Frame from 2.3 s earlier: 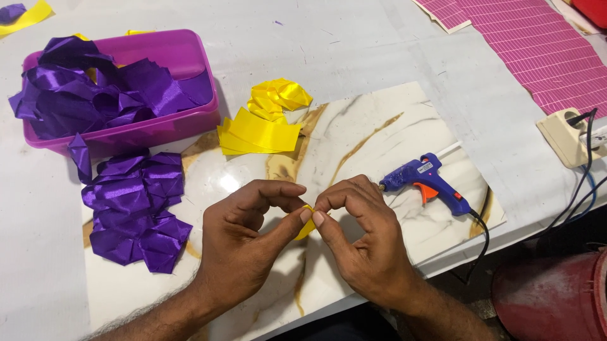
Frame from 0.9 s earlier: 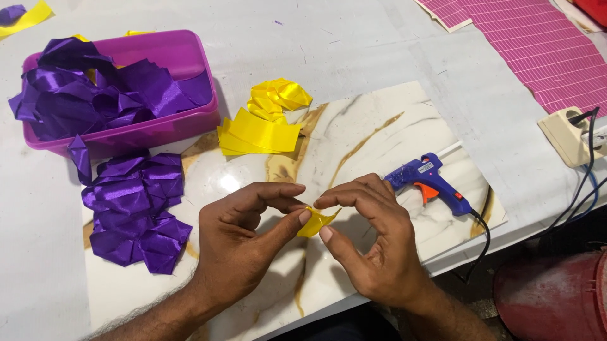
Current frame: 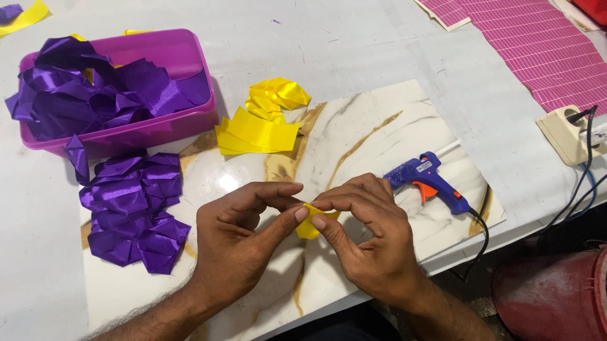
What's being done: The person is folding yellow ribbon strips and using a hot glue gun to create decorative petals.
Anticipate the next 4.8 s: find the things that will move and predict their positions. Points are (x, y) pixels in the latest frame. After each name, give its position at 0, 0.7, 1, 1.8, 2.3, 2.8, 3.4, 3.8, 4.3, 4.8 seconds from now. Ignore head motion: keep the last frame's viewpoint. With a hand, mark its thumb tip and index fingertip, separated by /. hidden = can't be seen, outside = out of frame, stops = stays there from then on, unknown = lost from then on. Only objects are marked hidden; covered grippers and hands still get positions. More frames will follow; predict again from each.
folded yellow ribbon petal: (313, 224) (311, 227) (312, 227) (314, 227) (314, 224) (310, 217) (306, 212) (304, 211) (311, 213) (310, 214)
left hand: (303, 213)/(299, 188) (305, 215)/(302, 184) (305, 214)/(299, 182) (306, 213)/(296, 180) (303, 211)/(295, 178) (297, 206)/(292, 175) (293, 201)/(289, 172) (294, 201)/(285, 169) (293, 200)/(294, 179) (282, 199)/(295, 182)
right hand: (314, 216)/(314, 211) (318, 214)/(318, 216) (318, 220)/(313, 197) (326, 219)/(315, 204) (350, 219)/(339, 201) (371, 207)/(378, 211) (344, 213)/(344, 211) (333, 217)/(351, 222) (339, 212)/(334, 181) (332, 209)/(337, 189)

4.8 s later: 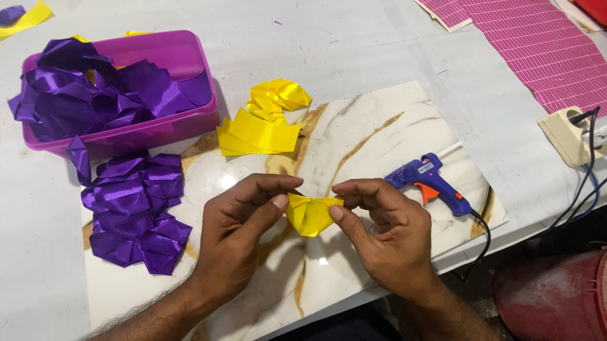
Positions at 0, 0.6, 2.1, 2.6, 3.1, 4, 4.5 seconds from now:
folded yellow ribbon petal: (311, 215) (310, 218) (313, 212) (306, 114) (284, 86) stops
left hand: (283, 200)/(296, 184) (284, 190)/(293, 178) (299, 205)/(293, 177) (296, 202)/(295, 191) (294, 201)/(301, 195) (283, 188)/(284, 178) (273, 183)/(273, 170)
right hand: (333, 210)/(338, 190) (333, 213)/(339, 192) (340, 206)/(348, 180) (331, 102)/(335, 84) (304, 75)/(303, 70) (302, 227)/(302, 226) (281, 248)/(287, 254)

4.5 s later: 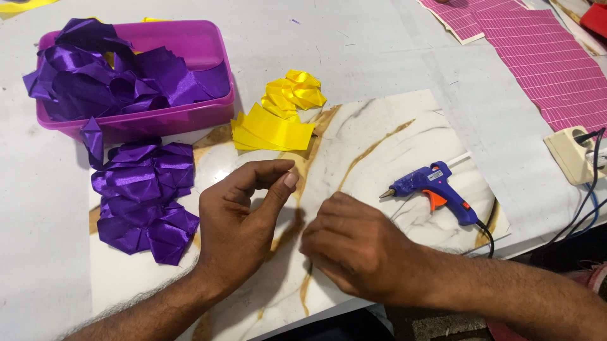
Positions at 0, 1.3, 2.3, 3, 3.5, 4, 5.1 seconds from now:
yellow satin ribbon strip: (279, 129) (277, 133) (306, 173) (330, 205) (332, 212) (329, 208) (329, 206)
left hand: (292, 178)/(292, 166) (286, 172)/(286, 164) (303, 183)/(308, 178) (334, 224)/(338, 199) (314, 231)/(340, 224) (338, 242)/(341, 238) (341, 228)/(339, 222)
right hand: (298, 244)/(304, 249) (307, 143)/(313, 136) (327, 210)/(333, 194) (360, 238)/(352, 222) (362, 235)/(355, 227) (355, 235)/(357, 230) (357, 237)/(361, 230)

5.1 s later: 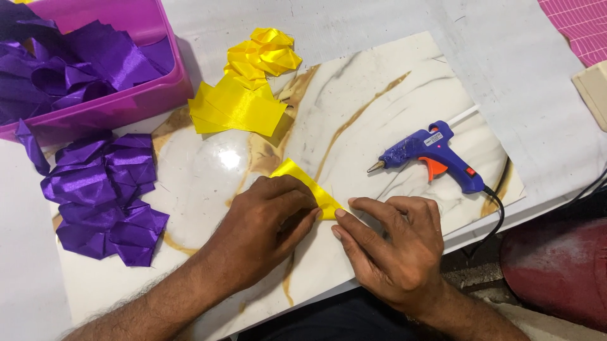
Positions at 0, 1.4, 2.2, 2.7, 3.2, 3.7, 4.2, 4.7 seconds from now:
left hand: (319, 213)/(317, 207) (310, 230)/(324, 212) (316, 228)/(326, 210) (316, 229)/(325, 211) (317, 227)/(325, 212) (320, 232)/(323, 220) (329, 234)/(307, 226) (326, 221)/(295, 224)
right hand: (337, 223)/(340, 214) (336, 232)/(340, 213) (333, 236)/(341, 217) (333, 238)/(342, 219) (333, 234)/(340, 219) (330, 235)/(345, 226) stops

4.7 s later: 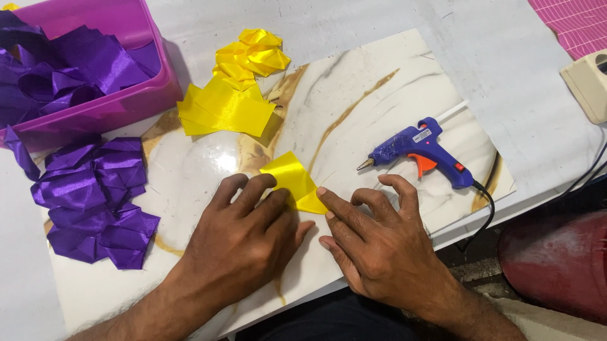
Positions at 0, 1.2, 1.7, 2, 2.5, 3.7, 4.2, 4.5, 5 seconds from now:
left hand: (315, 219)/(284, 223) (308, 207)/(311, 199) (312, 205)/(311, 191) (311, 205)/(314, 191) (311, 204)/(310, 191) (312, 204)/(312, 189) (309, 204)/(304, 199) (307, 202)/(307, 202) (309, 202)/(319, 188)
right hand: (322, 234)/(333, 223) (323, 236)/(331, 221) (322, 234)/(332, 221) (350, 219)/(366, 198) (322, 249)/(328, 208) (316, 248)/(326, 211) stops

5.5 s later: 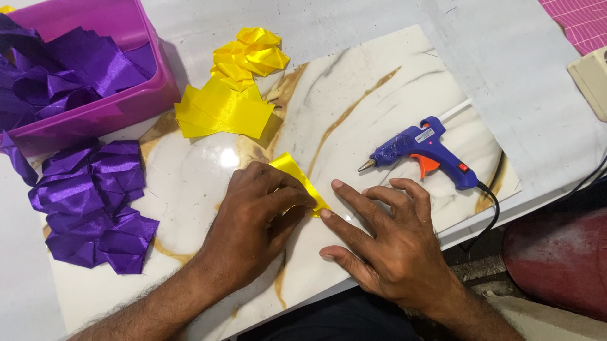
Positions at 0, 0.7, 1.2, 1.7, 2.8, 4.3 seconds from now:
blue hot glue gun: (424, 145) (423, 146) (411, 162) (386, 175) (384, 178) (425, 145)
right hand: (316, 251)/(326, 216) (402, 179)/(444, 142) (404, 181)/(440, 154) (395, 183)/(414, 171) (395, 183)/(415, 173) (429, 162)/(459, 138)

